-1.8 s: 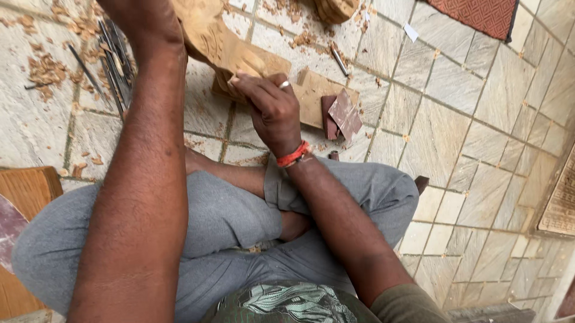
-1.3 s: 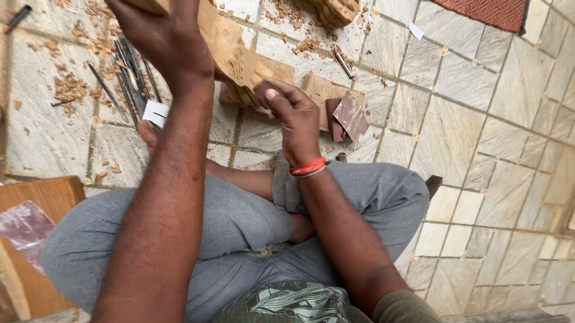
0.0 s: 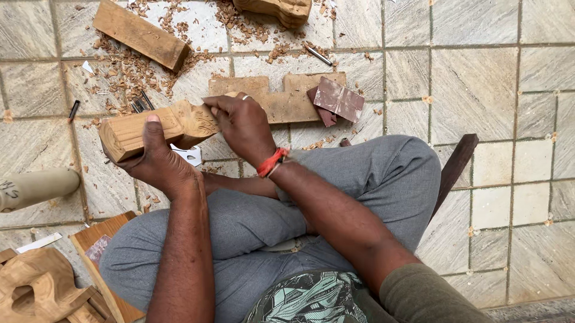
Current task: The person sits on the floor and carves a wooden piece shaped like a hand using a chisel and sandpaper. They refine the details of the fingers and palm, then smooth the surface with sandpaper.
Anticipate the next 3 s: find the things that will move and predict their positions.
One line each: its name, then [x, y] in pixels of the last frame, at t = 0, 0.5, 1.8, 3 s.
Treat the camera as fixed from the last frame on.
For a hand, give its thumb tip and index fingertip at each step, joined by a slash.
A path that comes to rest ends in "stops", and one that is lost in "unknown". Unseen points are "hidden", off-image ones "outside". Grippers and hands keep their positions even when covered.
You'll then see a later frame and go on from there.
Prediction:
carved wooden paw-shaped leg: [180, 124] [181, 124] [191, 137] [192, 133]
small folded sandpaper piece: [208, 103] hidden hidden [257, 106]
left hand: [151, 124]/[120, 127] [151, 123]/[121, 125] [164, 148]/[145, 147] [167, 143]/[149, 146]
right hand: [213, 110]/[207, 101] [216, 109]/[211, 99] [235, 119]/[223, 107] [270, 118]/[256, 107]

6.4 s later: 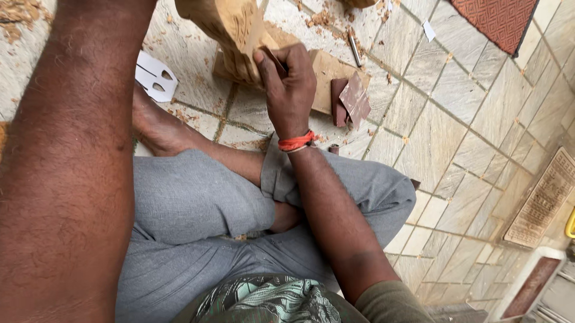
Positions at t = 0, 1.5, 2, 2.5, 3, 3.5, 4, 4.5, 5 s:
small folded sandpaper piece: [272, 59] [280, 81] [267, 66] [318, 94] [285, 89] [289, 83] [280, 67] hidden hidden
right hand: [263, 62]/[278, 76] [270, 73]/[283, 72] [256, 57]/[269, 65] [313, 100]/[314, 93] [291, 107]/[289, 87] [281, 103]/[289, 82] [273, 92]/[282, 73] [293, 83]/[291, 67] [275, 82]/[276, 71]

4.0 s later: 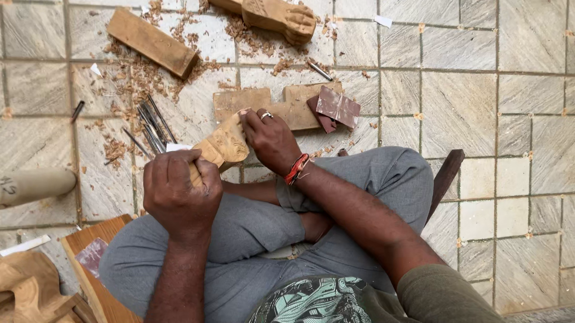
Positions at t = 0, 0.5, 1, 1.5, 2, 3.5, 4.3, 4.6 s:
small folded sandpaper piece: [243, 114] hidden hidden hidden hidden [242, 141] [258, 117] [265, 124]
left hand: [195, 161]/[195, 159] [196, 160]/[197, 158] [197, 161]/[199, 159] [201, 166]/[204, 162] [198, 165]/[201, 163] [192, 165]/[192, 162] [186, 168]/[186, 162] [192, 166]/[192, 165]
right hand: [248, 132]/[246, 117] [248, 120]/[240, 111] [237, 126]/[235, 119] [247, 129]/[238, 118] [247, 129]/[239, 117] [245, 142]/[239, 137] [262, 130]/[253, 124] [270, 122]/[263, 119]

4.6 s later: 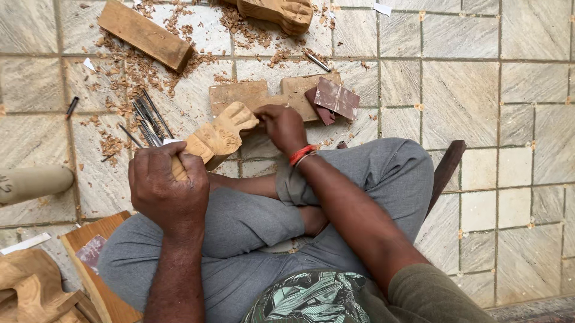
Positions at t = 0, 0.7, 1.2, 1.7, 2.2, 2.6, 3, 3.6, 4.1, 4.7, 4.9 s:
carved wooden paw-shaped leg: [209, 140] [231, 109] [233, 108] [232, 115] [232, 116] [232, 112] [235, 112] [236, 107] [233, 110] [231, 112] [235, 109]
small folded sandpaper piece: [258, 114] [263, 112] [235, 111] [221, 102] [215, 106] [215, 107] [218, 100] [233, 113] [231, 120] [209, 109] [220, 121]
left hand: [178, 154]/[178, 153] [202, 91]/[196, 96] [205, 82]/[202, 93] [211, 83]/[206, 94] [204, 81]/[195, 90] [197, 78]/[194, 84] [196, 78]/[193, 85] [194, 78]/[191, 83] [190, 81]/[188, 87] [196, 79]/[193, 85] [195, 78]/[193, 85]
right hand: [263, 112]/[256, 109] [265, 112]/[265, 102] [231, 111]/[242, 113] [221, 107]/[229, 104] [218, 107]/[221, 102] [219, 109]/[222, 104] [220, 105]/[227, 102] [226, 115]/[239, 116] [228, 120]/[238, 120] [212, 114]/[218, 110] [215, 121]/[218, 117]

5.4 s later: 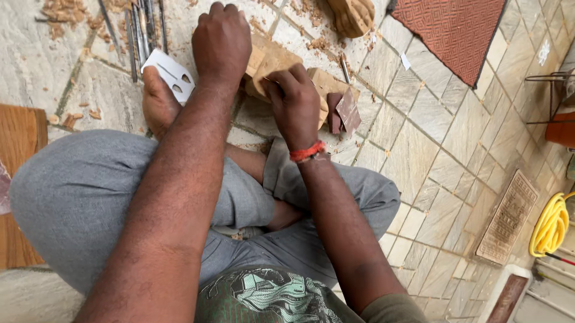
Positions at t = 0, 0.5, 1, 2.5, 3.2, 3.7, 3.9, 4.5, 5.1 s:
carved wooden paw-shaped leg: [259, 74] [253, 72] [251, 60] [316, 110] [306, 99] [301, 92] [297, 95] [299, 100] [290, 97]
small folded sandpaper piece: [268, 82] [260, 70] hidden hidden hidden hidden hidden hidden [323, 119]
left hand: [239, 17]/[228, 19] [248, 18]/[234, 18] [247, 13]/[226, 13] [308, 99]/[315, 80] [295, 83]/[300, 69] [281, 74]/[287, 60] [282, 77]/[287, 64] [277, 83]/[283, 70] [262, 79]/[254, 60]
right hand: [264, 83]/[270, 81] [263, 77]/[270, 78] [253, 79]/[270, 85] [296, 156]/[330, 98] [311, 151]/[316, 91] [312, 152]/[327, 101] [312, 145]/[316, 86] [294, 148]/[333, 97] [326, 127]/[322, 119]

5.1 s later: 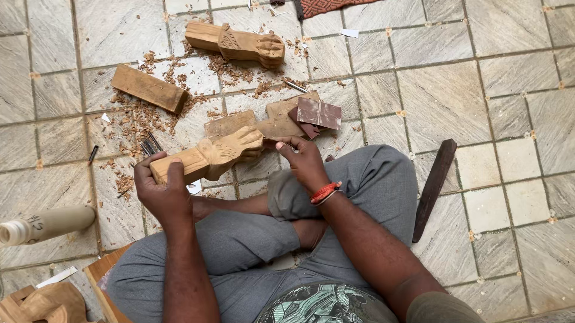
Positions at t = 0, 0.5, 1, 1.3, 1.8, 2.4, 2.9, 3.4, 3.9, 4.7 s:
carved wooden paw-shaped leg: [210, 156] [221, 177] [244, 146] [252, 144] [252, 139] [256, 136] [256, 137] [260, 141] [264, 139] [259, 139]
small folded sandpaper piece: [272, 143] [258, 154] [295, 135] [290, 144] [271, 144] [244, 148] hidden hidden hidden hidden
left hand: [177, 163]/[165, 158] [205, 190]/[190, 187] [241, 174]/[237, 170] [257, 171]/[244, 171] [275, 169]/[244, 164] [282, 163]/[252, 163] [285, 166]/[254, 161] [290, 167]/[259, 163] [294, 169]/[262, 163] [288, 170]/[257, 165]
right hand: [277, 147]/[275, 143] [261, 155]/[260, 151] [295, 133]/[295, 129] [291, 139]/[293, 133] [272, 147]/[278, 143] [244, 148]/[243, 144] [252, 142]/[249, 141] [253, 138]/[249, 137] [258, 140]/[256, 139] [259, 140]/[257, 140]

